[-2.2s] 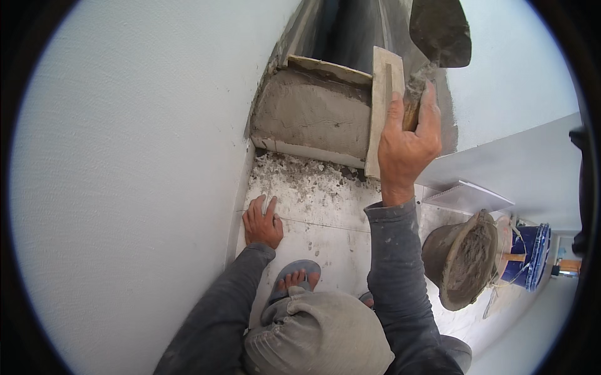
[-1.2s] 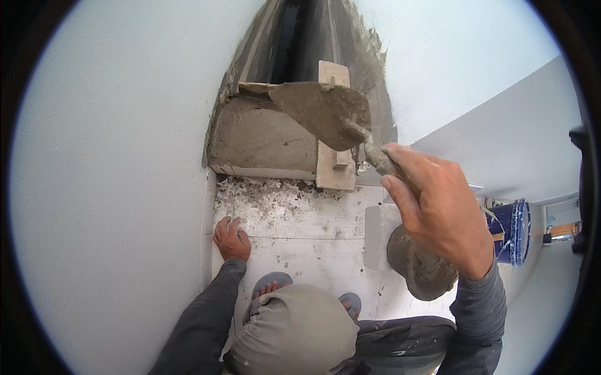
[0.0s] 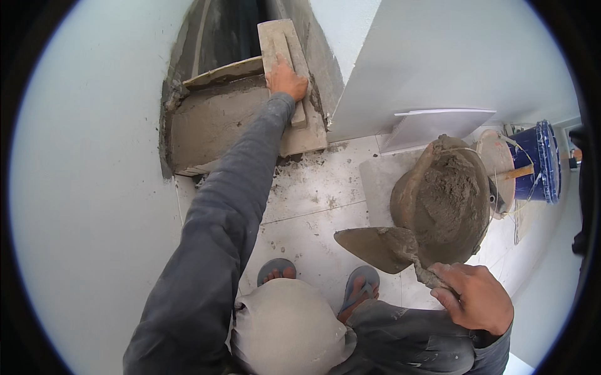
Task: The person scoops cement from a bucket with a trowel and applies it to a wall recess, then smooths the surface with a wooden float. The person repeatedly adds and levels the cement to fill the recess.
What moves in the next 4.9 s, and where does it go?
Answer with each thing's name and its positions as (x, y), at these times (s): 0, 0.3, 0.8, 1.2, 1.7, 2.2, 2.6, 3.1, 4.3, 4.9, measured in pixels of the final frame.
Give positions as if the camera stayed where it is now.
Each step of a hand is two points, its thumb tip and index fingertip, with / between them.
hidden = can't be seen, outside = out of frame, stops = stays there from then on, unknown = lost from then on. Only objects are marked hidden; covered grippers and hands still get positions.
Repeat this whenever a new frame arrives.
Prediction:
metal cement trowel: (393, 252) (393, 253) (391, 254) (392, 258) (390, 257) (390, 259) (392, 259) (392, 262) (388, 257) (381, 257)
wooden float: (291, 87) (290, 88) (276, 92) (263, 97) (236, 101) (214, 107) (202, 115) (193, 118) (214, 108) (244, 98)
left hand: (299, 82)/(275, 57) (296, 81)/(272, 56) (278, 86)/(262, 62) (264, 86)/(249, 63) (233, 93)/(223, 71) (210, 103)/(202, 80) (196, 110)/(190, 90) (186, 114)/(181, 92) (207, 103)/(203, 81) (241, 89)/(236, 66)

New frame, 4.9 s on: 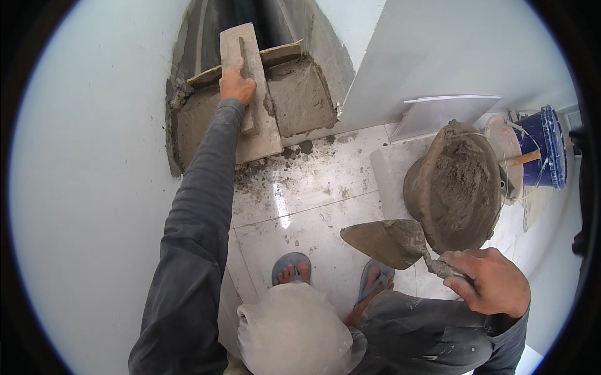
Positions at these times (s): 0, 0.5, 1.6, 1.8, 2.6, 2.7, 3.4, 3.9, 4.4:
metal cement trowel: (398, 245) (402, 240) (403, 238) (407, 239) (423, 210) (406, 206) (338, 140) (329, 125) (325, 108)
wooden float: (250, 93) (277, 87) (296, 75) (290, 79) (215, 96) (215, 107) stops
left hand: (246, 84)/(240, 61) (280, 74)/(270, 53) (305, 65)/(293, 46) (295, 70)/(283, 49) (203, 82)/(192, 70) (200, 108)/(195, 98) (237, 195)/(236, 187) stops
right hand: (449, 289)/(447, 262) (452, 283)/(449, 259) (455, 282)/(453, 257) (456, 281)/(455, 255) (457, 274)/(463, 247) (441, 270)/(447, 246) (324, 181)/(332, 177) (318, 158)/(332, 155) (312, 140)/(326, 137)

